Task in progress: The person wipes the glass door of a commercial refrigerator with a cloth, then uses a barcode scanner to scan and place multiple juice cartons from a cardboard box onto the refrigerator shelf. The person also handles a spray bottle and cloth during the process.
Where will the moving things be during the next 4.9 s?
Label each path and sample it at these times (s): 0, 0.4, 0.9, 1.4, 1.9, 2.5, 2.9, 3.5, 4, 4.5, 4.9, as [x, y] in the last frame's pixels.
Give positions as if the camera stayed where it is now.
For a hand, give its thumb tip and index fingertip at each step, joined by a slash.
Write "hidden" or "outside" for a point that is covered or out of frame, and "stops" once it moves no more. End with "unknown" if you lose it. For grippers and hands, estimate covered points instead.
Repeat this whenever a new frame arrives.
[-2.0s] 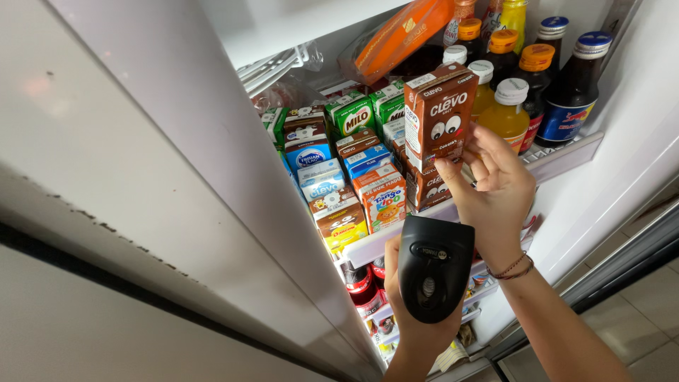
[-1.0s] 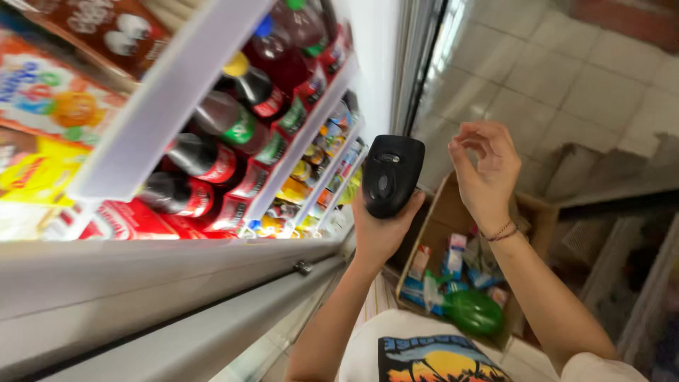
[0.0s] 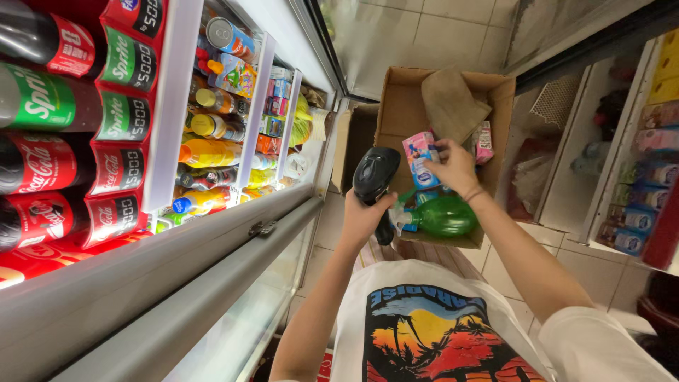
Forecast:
black barcode scanner: [376, 178] [404, 181] [386, 183] [386, 236] [336, 254] outside outside hidden hidden outside outside
blue and pink Frisian Flag carton: [422, 160] [456, 195] [455, 172] [457, 151] [398, 147] [171, 235] hidden hidden hidden hidden hidden
left hand: [396, 195]/[388, 191] [412, 215]/[411, 173] [405, 215]/[404, 172] [399, 263]/[378, 229] [355, 284]/[336, 253] outside outside unknown
right hand: [426, 163]/[436, 146] [464, 172]/[447, 173] [460, 212]/[461, 153] [463, 175]/[455, 130] [418, 161]/[407, 114] [194, 278]/[165, 185] outside unknown

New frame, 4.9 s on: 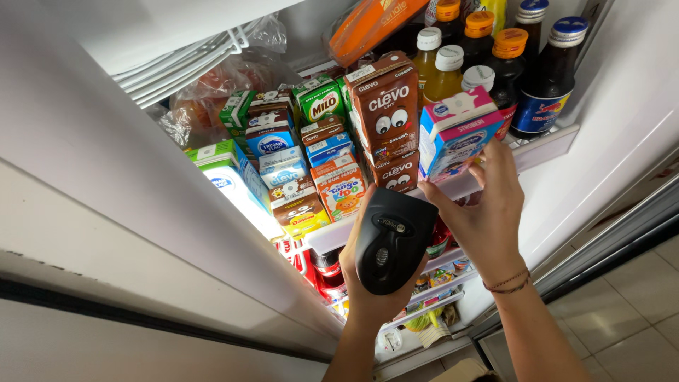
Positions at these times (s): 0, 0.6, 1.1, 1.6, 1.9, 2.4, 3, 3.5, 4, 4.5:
black barcode scanner: [394, 241] [390, 244] [397, 252] [505, 356] outside outside outside outside outside outside
blue and pink Frisian Flag carton: [458, 135] [446, 141] [461, 141] stops
left hand: [424, 253]/[385, 197] [422, 253]/[392, 210] [431, 263]/[399, 219] outside/[516, 375] outside outside outside outside outside outside
right hand: [424, 183]/[472, 137] [433, 176]/[463, 143] [433, 183]/[458, 157] [538, 367]/[542, 338] outside outside outside outside outside outside

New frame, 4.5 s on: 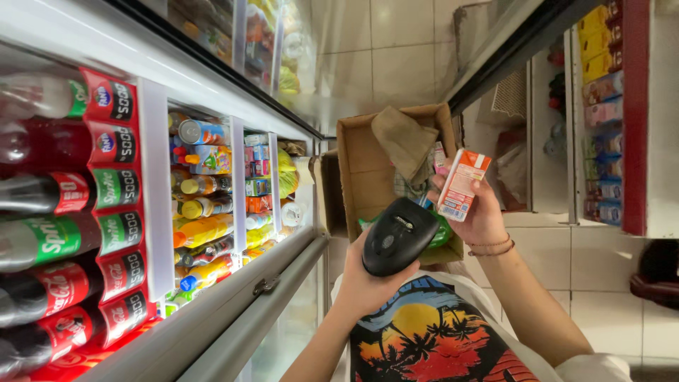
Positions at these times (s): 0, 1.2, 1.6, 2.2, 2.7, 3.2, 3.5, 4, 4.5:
black barcode scanner: [399, 237] outside outside outside outside outside outside outside [245, 245]
orange Tango Kido carton: [464, 185] outside outside hidden hidden hidden hidden hidden hidden
left hand: [416, 264]/[397, 229] outside outside outside outside outside outside outside [268, 256]/[260, 244]
right hand: [477, 179]/[453, 159] outside outside unknown

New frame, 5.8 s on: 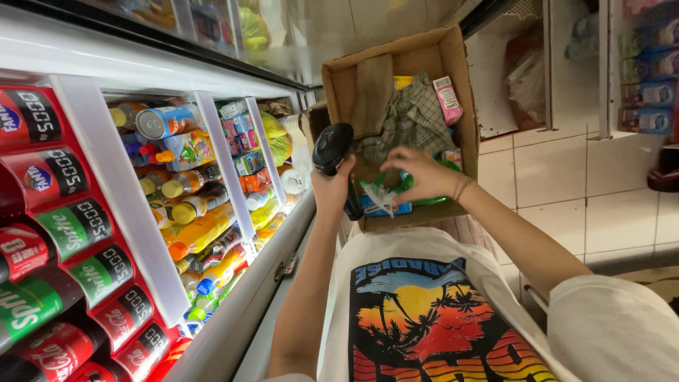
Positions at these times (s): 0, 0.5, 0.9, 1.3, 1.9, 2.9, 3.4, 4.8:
black barcode scanner: [333, 152] [321, 164] [314, 173] [322, 175] [320, 179] [402, 182] stops
blue and brown Frisian Flag carton: [384, 205] [384, 205] [384, 205] [384, 205] [395, 190] [492, 161] [501, 164] [513, 111]
green spray bottle: [422, 188] [412, 167] [369, 134] [354, 135] stops
tan cloth: [371, 95] [371, 95] [371, 95] [371, 95] [371, 95] [371, 95] [381, 87] outside
left hand: [353, 158]/[348, 161] [340, 168]/[339, 171] [334, 176]/[332, 177] [342, 180]/[338, 184] [340, 184]/[336, 186] [393, 100]/[390, 97] [393, 116]/[383, 106] [544, 232]/[538, 229]
right hand: [397, 204]/[383, 171] [396, 156]/[393, 124] [364, 113]/[389, 85] [370, 176]/[371, 162] [403, 194]/[397, 185] [511, 156]/[472, 152] [520, 156]/[490, 156] [525, 127]/[497, 122]

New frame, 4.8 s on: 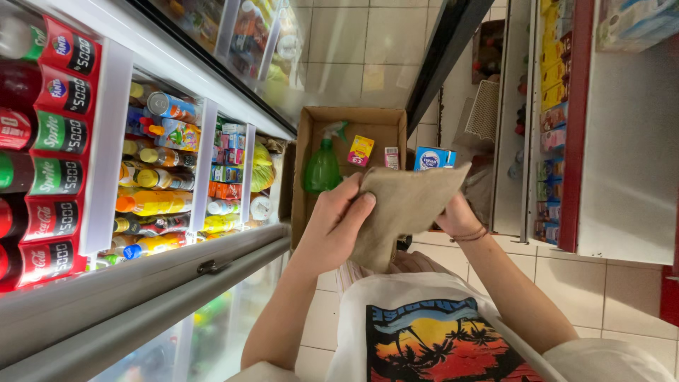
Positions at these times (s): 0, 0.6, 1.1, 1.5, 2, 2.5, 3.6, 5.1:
blue and brown Frisian Flag carton: [434, 164] [435, 181] [450, 171] [433, 174] [378, 182] [361, 164] [450, 206] [430, 173]
tan cloth: [403, 207] [414, 184] [419, 230] [409, 171] [338, 190] [334, 151] [337, 174] [324, 175]
grey checked cloth: [385, 168] [385, 168] [385, 168] [385, 168] [385, 168] [385, 168] [385, 168] [389, 232]
left hand: [371, 195]/[374, 199] [439, 221]/[416, 166] [400, 256]/[414, 222] [406, 217]/[411, 172] [330, 199]/[327, 162] [323, 177]/[327, 144] [374, 192]/[376, 171] [373, 231]/[376, 210]
right hand: [437, 175]/[421, 170] [431, 195]/[402, 174] [480, 160]/[436, 152] [437, 174]/[418, 166] [401, 168]/[388, 158] [371, 173]/[365, 159] [458, 211]/[454, 199] [454, 167]/[432, 162]

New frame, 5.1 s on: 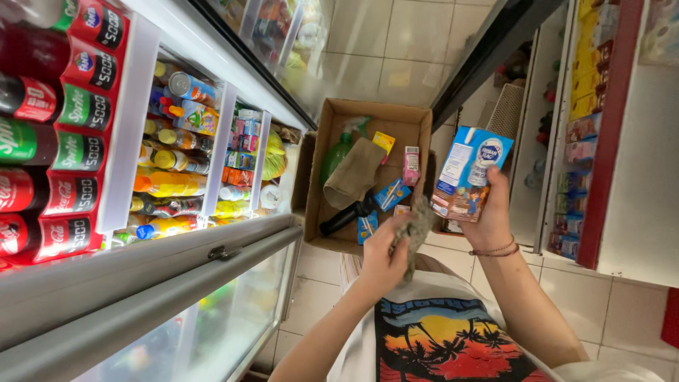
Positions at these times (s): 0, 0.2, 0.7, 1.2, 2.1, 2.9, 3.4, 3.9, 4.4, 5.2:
black barcode scanner: [352, 213] [352, 213] [352, 213] [352, 213] [364, 212] [333, 171] [356, 227] [282, 227] [16, 369] outside
blue and brown Frisian Flag carton: [471, 174] [437, 185] [392, 189] [407, 151] [401, 181] [399, 151] [390, 132] [325, 165] outside outside
grey checked cloth: [415, 231] [371, 188] [337, 175] [350, 193] [373, 227] [373, 227] [373, 227] [373, 227] [373, 227] hidden
left hand: [404, 230]/[408, 209] [363, 191]/[361, 171] [359, 191]/[342, 148] [351, 211]/[357, 176] [356, 228]/[352, 198] [322, 210]/[333, 173] [354, 266]/[346, 231] [313, 256]/[293, 223] outside outside
right hand: [494, 169]/[469, 162] [451, 170]/[426, 169] [407, 188]/[374, 165] [425, 143]/[401, 122] [408, 179]/[412, 168] [405, 158]/[400, 123] [395, 137]/[376, 110] [338, 165]/[321, 164] [104, 219]/[84, 199] outside

